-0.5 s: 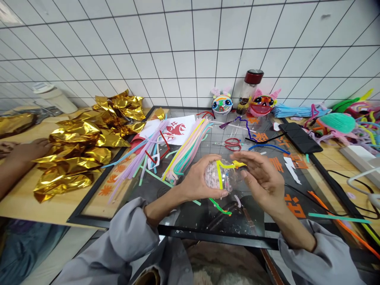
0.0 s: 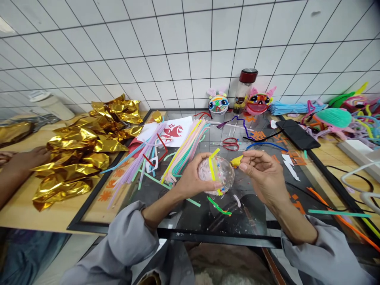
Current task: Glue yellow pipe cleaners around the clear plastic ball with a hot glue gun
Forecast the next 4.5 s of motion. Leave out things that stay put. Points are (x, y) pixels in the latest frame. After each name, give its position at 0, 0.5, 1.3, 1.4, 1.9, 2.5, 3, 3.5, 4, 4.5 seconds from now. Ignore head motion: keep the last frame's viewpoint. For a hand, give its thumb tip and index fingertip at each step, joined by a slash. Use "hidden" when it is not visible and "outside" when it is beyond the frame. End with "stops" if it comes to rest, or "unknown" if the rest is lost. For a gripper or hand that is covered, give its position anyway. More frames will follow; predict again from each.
clear plastic ball with yellow pipe cleaners: (216, 174) (215, 175) (210, 167) (208, 164) (214, 170) (221, 181) (220, 180) (210, 167) (214, 171) (217, 173)
yellow hot glue gun: (240, 161) (240, 161) (240, 161) (240, 161) (249, 160) (251, 160) (251, 160) (248, 161) (263, 145) (255, 152)
left hand: (223, 187)/(214, 158) (222, 188)/(213, 158) (217, 176)/(205, 152) (215, 172)/(202, 150) (221, 186)/(212, 155) (225, 201)/(228, 173) (226, 199)/(227, 168) (217, 180)/(205, 150) (221, 183)/(211, 155) (224, 184)/(214, 157)
right hand: (240, 165)/(245, 155) (256, 152)/(252, 164) (259, 150)/(261, 155) (251, 155)/(259, 156) (247, 165)/(255, 161) (243, 168)/(236, 161) (237, 180)/(232, 170) (244, 166)/(255, 163) (258, 153)/(266, 150) (250, 161)/(260, 157)

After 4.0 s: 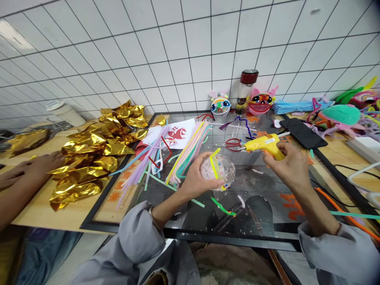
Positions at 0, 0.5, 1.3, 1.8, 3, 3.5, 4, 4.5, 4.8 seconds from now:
clear plastic ball with yellow pipe cleaners: (217, 172) (220, 174) (222, 176) stops
yellow hot glue gun: (265, 145) (257, 151) (254, 152) stops
left hand: (225, 183)/(213, 156) (228, 185)/(217, 157) (230, 189)/(220, 159) stops
right hand: (262, 153)/(270, 150) (253, 161)/(263, 157) (250, 162)/(259, 158) (253, 163)/(262, 159) stops

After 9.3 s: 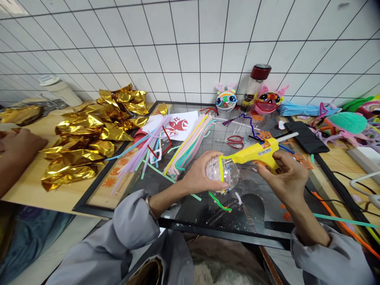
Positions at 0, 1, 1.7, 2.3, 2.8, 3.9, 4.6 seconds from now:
yellow hot glue gun: (261, 152) (263, 152) (267, 147) (260, 158) stops
right hand: (258, 163)/(265, 160) (259, 163)/(266, 161) (262, 157)/(264, 156) (258, 162)/(266, 165) (258, 142)/(250, 136) (231, 158)/(231, 153) (234, 158)/(224, 156)

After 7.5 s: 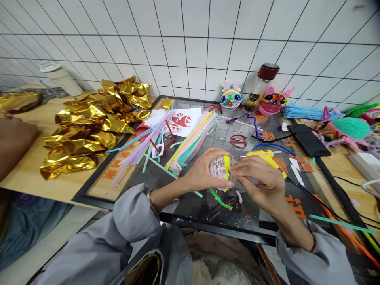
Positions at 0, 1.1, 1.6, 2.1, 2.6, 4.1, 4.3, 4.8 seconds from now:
left hand: (233, 188)/(231, 158) (234, 187)/(232, 156) (233, 186)/(233, 159) (233, 187)/(233, 161) (230, 203)/(236, 161) (230, 195)/(236, 163) (230, 190)/(232, 158) (228, 178)/(221, 150)
right hand: (237, 174)/(232, 178) (237, 174)/(233, 176) (237, 173)/(234, 177) (237, 173)/(234, 177) (237, 174)/(234, 177) (236, 172)/(233, 175) (237, 170)/(233, 167) (271, 148)/(275, 145)

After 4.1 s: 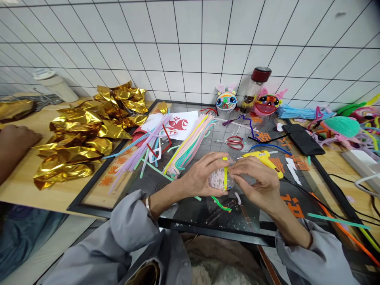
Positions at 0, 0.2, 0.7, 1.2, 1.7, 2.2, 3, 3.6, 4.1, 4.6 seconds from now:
clear plastic ball with yellow pipe cleaners: (222, 175) (220, 173) (219, 168) (216, 164) (216, 165) (216, 164) (220, 168) (221, 168) stops
yellow hot glue gun: (262, 158) (262, 158) (262, 158) (262, 158) (267, 154) (278, 150) (264, 159) stops
left hand: (228, 197)/(233, 165) (228, 192)/(228, 160) (225, 180)/(218, 153) (223, 175)/(214, 149) (224, 175)/(215, 149) (224, 176)/(215, 149) (227, 180)/(219, 151) (229, 182)/(222, 152) (229, 184)/(223, 153) (229, 187)/(224, 154)
right hand: (233, 174)/(230, 177) (234, 172)/(230, 169) (266, 148)/(270, 146) (264, 154)/(268, 155) (261, 158)/(266, 159) (261, 156)/(271, 157) (257, 159)/(263, 167) (258, 161)/(261, 162) (261, 162)/(267, 169) (261, 162)/(264, 168)

